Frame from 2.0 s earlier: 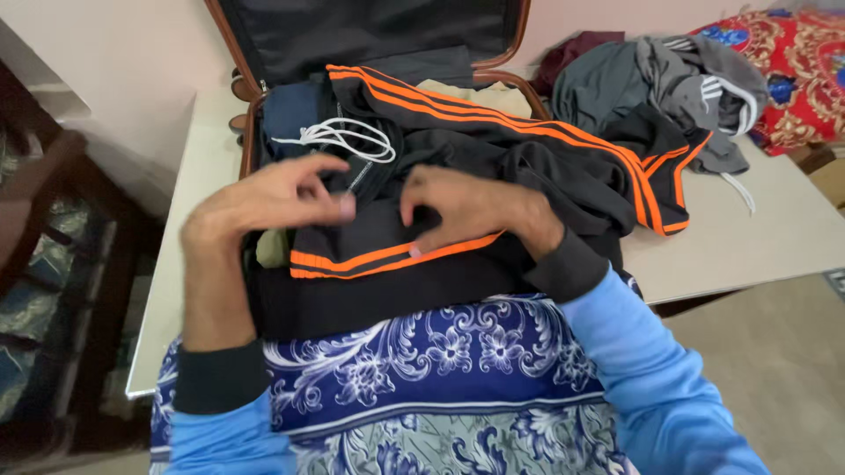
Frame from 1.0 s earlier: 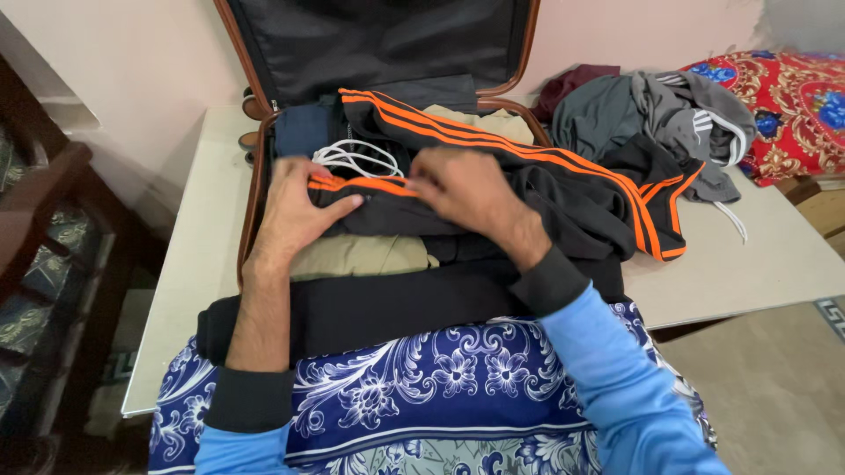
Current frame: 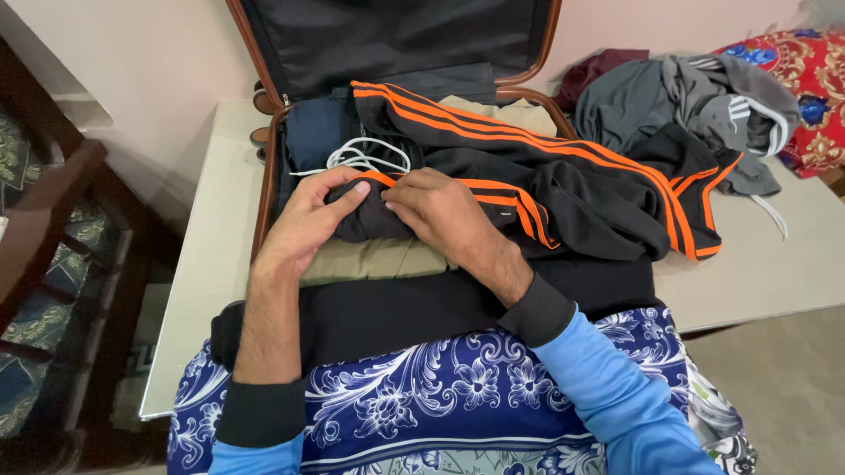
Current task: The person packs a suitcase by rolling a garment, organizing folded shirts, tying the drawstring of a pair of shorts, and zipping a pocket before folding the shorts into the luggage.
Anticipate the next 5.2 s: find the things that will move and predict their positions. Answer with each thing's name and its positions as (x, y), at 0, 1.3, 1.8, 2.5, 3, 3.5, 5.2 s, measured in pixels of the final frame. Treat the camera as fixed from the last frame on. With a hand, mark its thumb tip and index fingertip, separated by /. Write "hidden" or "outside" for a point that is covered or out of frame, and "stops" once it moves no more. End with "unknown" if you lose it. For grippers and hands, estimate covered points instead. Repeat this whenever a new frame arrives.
black shorts with orange stripes: (515, 174) (523, 181) (561, 193) (505, 193) (516, 189) (516, 190) (589, 17)
left hand: (367, 189)/(374, 184) (375, 202)/(376, 192) (326, 297)/(345, 273) (426, 168)/(398, 155) (419, 179)/(414, 166) (385, 74)/(389, 59) (408, 10)/outside
right hand: (391, 211)/(388, 197) (400, 211)/(408, 203) (459, 185)/(462, 169) (510, 99)/(512, 86) (551, 55)/(552, 39) (566, 95)/(567, 69) (737, 49)/outside

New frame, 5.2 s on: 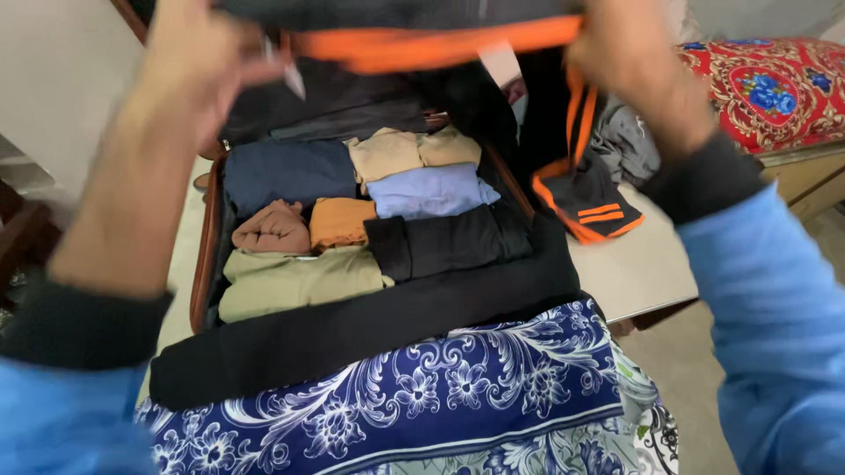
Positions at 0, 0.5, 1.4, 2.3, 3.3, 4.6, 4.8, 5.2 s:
black shorts with orange stripes: (436, 40) (402, 191) (380, 191) (385, 184) (388, 190) (378, 195) stops
left hand: (266, 46)/outside (210, 248)/(206, 219) (350, 239)/(340, 238) (320, 236)/(320, 222) (308, 249)/(308, 217) (273, 282)/(273, 241) (306, 257)/(299, 230) (373, 254)/(377, 240)
right hand: (572, 56)/(552, 12) (488, 262)/(466, 235) (417, 258)/(398, 233) (424, 237)/(419, 210) (327, 247)/(329, 239) (392, 243)/(394, 233) (388, 244)/(390, 234) (391, 255)/(390, 231)

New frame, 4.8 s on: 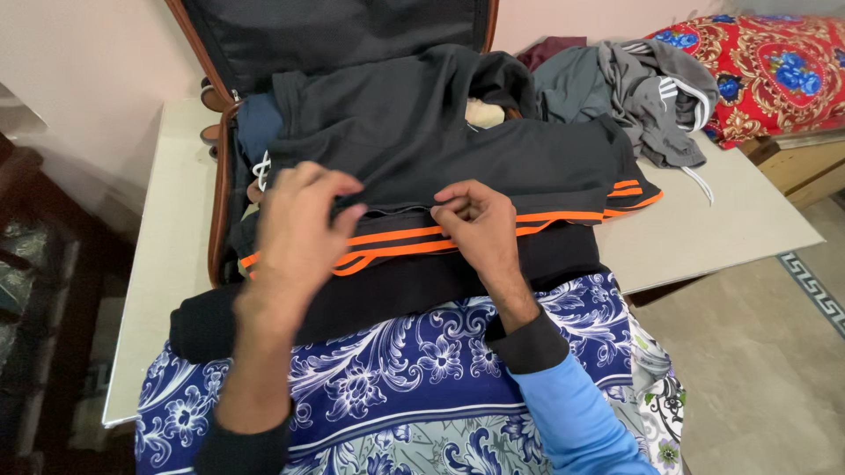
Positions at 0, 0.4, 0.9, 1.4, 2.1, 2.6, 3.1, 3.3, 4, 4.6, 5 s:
black shorts with orange stripes: (429, 156) (430, 158) (430, 159) (430, 159) (436, 152) (436, 155) (434, 162) (430, 149) (428, 190) (432, 183) (429, 201)
left hand: (359, 215)/(354, 187) (424, 216)/(429, 202) (415, 213)/(421, 199) (403, 207)/(401, 196) (313, 185)/(313, 174) (306, 200)/(308, 187) (300, 242)/(286, 179) (255, 195)/(250, 155) (258, 188)/(248, 165) (270, 171)/(277, 160) (329, 187)/(339, 167)
right hand: (435, 208)/(438, 198) (443, 219)/(442, 194) (437, 222)/(437, 206) (445, 213)/(446, 202) (465, 205)/(465, 198) (465, 213)/(465, 207) (462, 269)/(449, 211) (471, 217)/(464, 187) (451, 248)/(435, 219) (288, 160)/(304, 151) (341, 119)/(341, 121)

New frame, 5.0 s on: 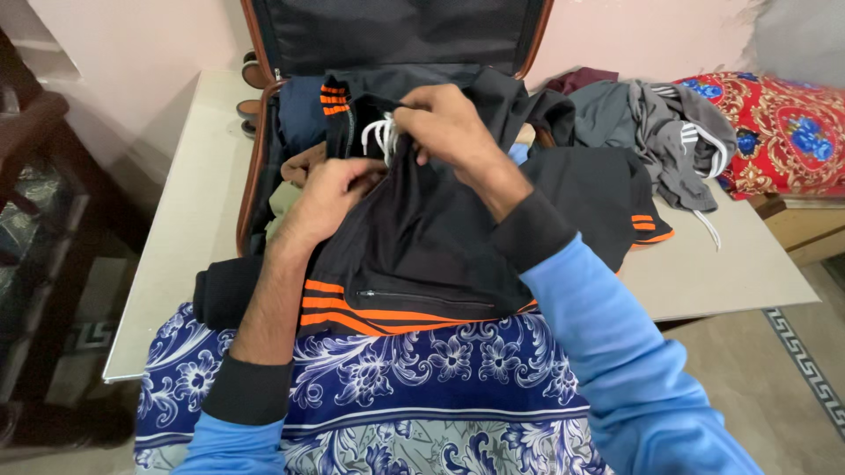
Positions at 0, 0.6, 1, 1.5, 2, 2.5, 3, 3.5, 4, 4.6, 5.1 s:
black shorts with orange stripes: (469, 211) (482, 189) (480, 178) (431, 194) (424, 179) (413, 180) (413, 180) (455, 185) (461, 200) (462, 199) (455, 204)
left hand: (375, 181)/(387, 165) (329, 178)/(337, 157) (306, 154)/(301, 136) (324, 189)/(327, 152) (353, 168)/(314, 122) (317, 178)/(289, 187) (308, 172)/(276, 200) (312, 180)/(294, 182) (310, 171)/(298, 165) (302, 148)/(289, 130) (317, 59)/(307, 50)
right hand: (402, 119)/(398, 121) (352, 149)/(349, 132) (331, 163)/(319, 145) (329, 92)/(315, 72) (308, 48)/(308, 39) (312, 42)/(311, 26) (312, 62)/(310, 30) (315, 237)/(300, 228) (283, 306)/(279, 295) (563, 125)/(564, 82) (611, 155)/(598, 138)

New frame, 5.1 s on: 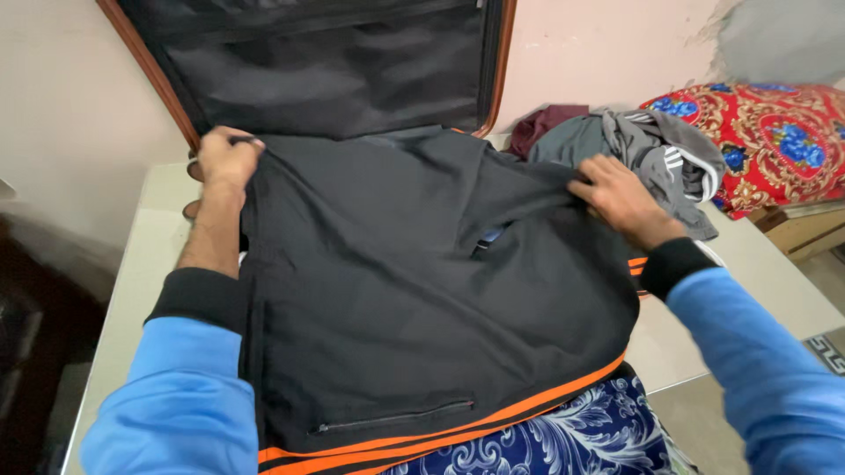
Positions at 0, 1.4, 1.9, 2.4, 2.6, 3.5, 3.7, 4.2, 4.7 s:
black shorts with orange stripes: (429, 277) (430, 263) (432, 295) (435, 339) (440, 348) (454, 326) (469, 323) (457, 320) (458, 323)
left hand: (260, 148)/(250, 139) (269, 136)/(254, 109) (214, 222)/(216, 195) (187, 439)/(225, 411) outside/(238, 458) (283, 309)/(271, 299) (274, 294)/(263, 282) (257, 275)/(239, 274) (268, 328)/(217, 249)
right hand: (589, 203)/(571, 186) (499, 147)/(503, 124) (578, 215)/(576, 198) (616, 336)/(596, 311) (619, 368)/(595, 331) (653, 228)/(650, 219) (735, 273)/(733, 271) (665, 303)/(662, 295) (702, 336)/(703, 311)

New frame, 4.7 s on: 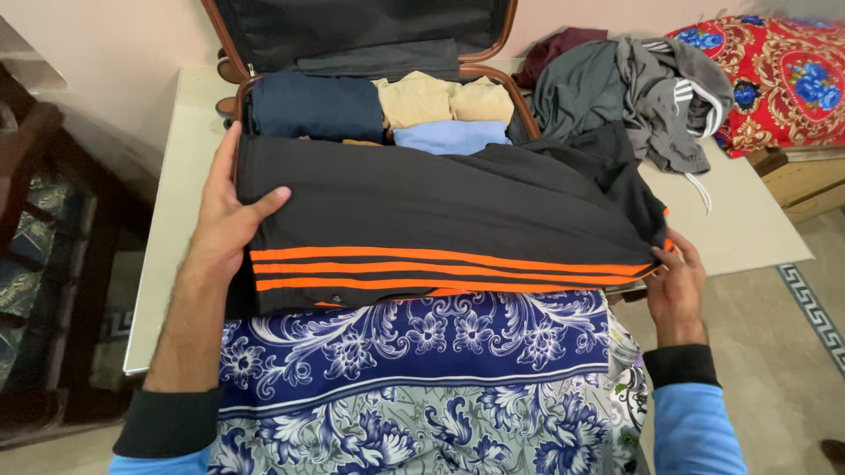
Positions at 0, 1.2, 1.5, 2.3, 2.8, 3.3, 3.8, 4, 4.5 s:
black shorts with orange stripes: (449, 218) (425, 164) (420, 142) (444, 139) (438, 154) (441, 156) (434, 157) (439, 163) (439, 163)
left hand: (288, 196)/(245, 127) (280, 206)/(262, 112) (287, 160)/(273, 114) (287, 183)/(275, 142) (249, 169)/(246, 154) (264, 155)/(255, 133) (271, 206)/(256, 164) (270, 209)/(252, 163) (250, 126)/(231, 113)
right hand: (664, 251)/(671, 231) (548, 95)/(552, 91) (508, 114)/(505, 84) (457, 194)/(441, 170) (428, 223)/(423, 186) (367, 196)/(362, 156) (390, 222)/(377, 186) (452, 142)/(448, 114) (487, 89)/(492, 83)

